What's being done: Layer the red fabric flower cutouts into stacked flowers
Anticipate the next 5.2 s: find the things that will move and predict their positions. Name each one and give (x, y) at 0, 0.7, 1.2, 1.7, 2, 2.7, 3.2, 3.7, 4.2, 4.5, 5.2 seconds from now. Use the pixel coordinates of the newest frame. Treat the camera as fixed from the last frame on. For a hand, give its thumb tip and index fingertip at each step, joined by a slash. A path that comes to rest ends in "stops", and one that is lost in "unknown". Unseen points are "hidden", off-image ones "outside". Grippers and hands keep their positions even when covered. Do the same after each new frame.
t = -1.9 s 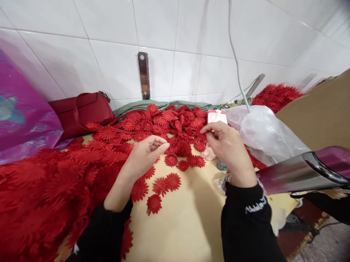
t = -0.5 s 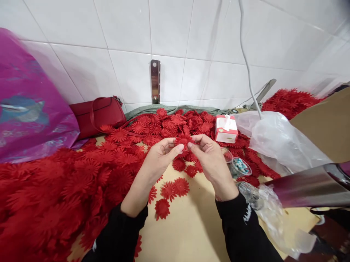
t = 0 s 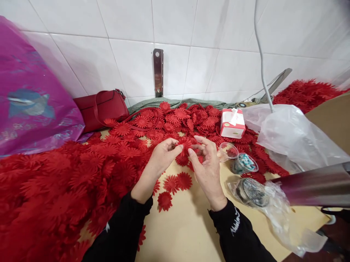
stack of red fabric flower cutouts: (186, 147) (177, 163) (175, 166) (176, 162) (177, 162) (184, 161) (189, 159) (196, 156) (194, 157) (192, 154) (189, 159)
left hand: (186, 146)/(182, 150) (176, 163)/(174, 168) (174, 164)/(167, 171) (174, 162)/(175, 167) (176, 164)/(175, 167) (175, 163)/(170, 166) (178, 166)/(178, 167) (173, 162)/(167, 164) (175, 163)/(165, 157) (175, 164)/(167, 158) (179, 165)/(176, 166)
right hand: (192, 149)/(195, 138) (178, 164)/(177, 159) (172, 169)/(170, 162) (180, 162)/(178, 159) (181, 161)/(180, 159) (191, 161)/(185, 154) (191, 156)/(189, 159) (196, 154)/(193, 153) (190, 156)/(190, 154) (186, 158)/(182, 156) (179, 163)/(179, 160)

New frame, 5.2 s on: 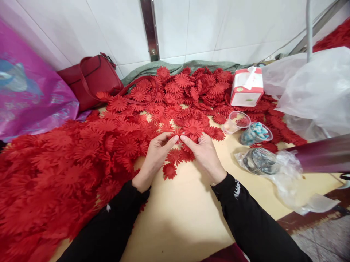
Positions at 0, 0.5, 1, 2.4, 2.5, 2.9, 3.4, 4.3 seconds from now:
stack of red fabric flower cutouts: (191, 131) (194, 128) (196, 127) (182, 135) (183, 130) (189, 127) (180, 134) (178, 129)
left hand: (181, 137)/(178, 139) (165, 132)/(161, 132) (182, 142)/(181, 138) (178, 138)/(170, 127) (179, 138)/(172, 127) (168, 133)/(163, 124) (175, 137)/(175, 136) (150, 129)/(137, 121)
right hand: (181, 135)/(181, 132) (187, 130)/(183, 129) (192, 128)/(185, 130) (181, 137)/(182, 134) (187, 133)/(190, 132) (192, 130)/(200, 119) (178, 140)/(184, 126) (186, 135)/(184, 124)

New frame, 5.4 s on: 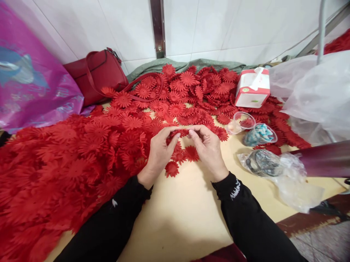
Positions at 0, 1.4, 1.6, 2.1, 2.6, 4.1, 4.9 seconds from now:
small red fabric flower: (172, 169) (170, 130) (184, 141) (172, 137) (183, 143) hidden hidden
red fabric flower cutout: (191, 154) (191, 154) (195, 155) (199, 164) (205, 180) stops
layered red fabric flower: hidden hidden hidden hidden (207, 135) (186, 138) (195, 132)
left hand: (179, 135)/(180, 128) (171, 131)/(165, 118) (183, 140)/(183, 129) (172, 136)/(173, 127) (186, 147)/(185, 139) (187, 141)/(177, 143) (179, 132)/(174, 135)
right hand: (191, 131)/(188, 131) (188, 140)/(185, 131) (194, 156)/(193, 152) (190, 139)/(189, 130) (204, 134)/(204, 130) (193, 131)/(193, 136) (190, 133)/(196, 127)

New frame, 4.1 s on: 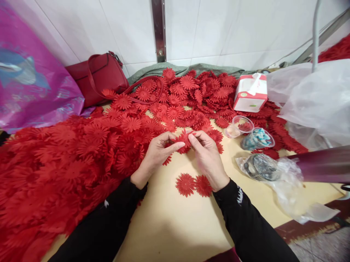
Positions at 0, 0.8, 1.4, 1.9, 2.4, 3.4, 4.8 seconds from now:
layered red fabric flower: (184, 141) (193, 135) (180, 142) (175, 136) (202, 130) hidden hidden
left hand: (186, 144)/(175, 146) (178, 134)/(173, 138) (180, 137)/(175, 143) (149, 129)/(133, 119) (183, 146)/(184, 140) unknown
right hand: (192, 134)/(192, 139) (189, 136)/(195, 130) (185, 140)/(180, 136) (183, 141)/(182, 136) (197, 132)/(204, 125) (182, 150)/(184, 143) (170, 149)/(164, 142)

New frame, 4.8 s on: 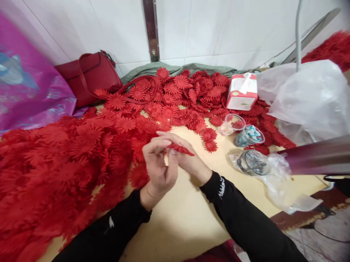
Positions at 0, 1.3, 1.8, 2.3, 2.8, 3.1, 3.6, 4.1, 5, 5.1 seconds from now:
small red fabric flower cutout: hidden (184, 137) (186, 141) (190, 140) (192, 146) (188, 147) (200, 141) (193, 139) (181, 137) (180, 137)
left hand: (174, 148)/(169, 142) (183, 139)/(178, 130) (184, 139)/(175, 129) (193, 149)/(184, 132) (187, 145)/(180, 130) (187, 147)/(178, 130) (182, 139)/(179, 130) unknown
right hand: (165, 147)/(159, 141) (183, 141)/(180, 142) (179, 146)/(177, 132) (189, 134)/(186, 138) (178, 159)/(180, 125) (176, 155)/(173, 146) (203, 127)/(199, 144) (206, 128)/(193, 127) (185, 138)/(182, 137) (185, 138)/(182, 138)

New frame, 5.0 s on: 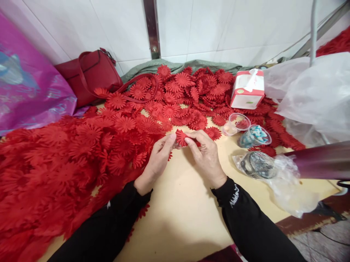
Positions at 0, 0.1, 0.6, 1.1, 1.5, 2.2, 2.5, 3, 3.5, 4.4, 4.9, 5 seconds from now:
small red fabric flower cutout: (181, 138) (181, 138) (181, 138) (182, 139) (182, 140) (183, 141) (182, 136) (185, 154) (192, 165) stops
small red fabric flower cutout: hidden hidden hidden hidden hidden hidden (193, 136) (207, 128) (183, 134) (184, 138) (195, 134) (203, 134)
left hand: (177, 135)/(183, 140) (176, 135)/(182, 140) (180, 138)/(179, 142) (182, 143)/(183, 143) (182, 143)/(183, 145) (181, 144)/(181, 146) (177, 141)/(176, 144) (178, 148)/(178, 151) (185, 141)/(184, 142) (185, 141)/(183, 142) (174, 140)/(168, 141) (171, 138)/(166, 139)
right hand: (186, 139)/(182, 138) (186, 139)/(183, 139) (185, 139)/(184, 135) (185, 142)/(182, 141) (185, 142)/(181, 144) (187, 142)/(185, 145) (199, 133)/(199, 136) (211, 127)/(210, 128) (188, 141)/(184, 142) (189, 139)/(189, 141) (203, 132)/(204, 135) (207, 130)/(208, 135)

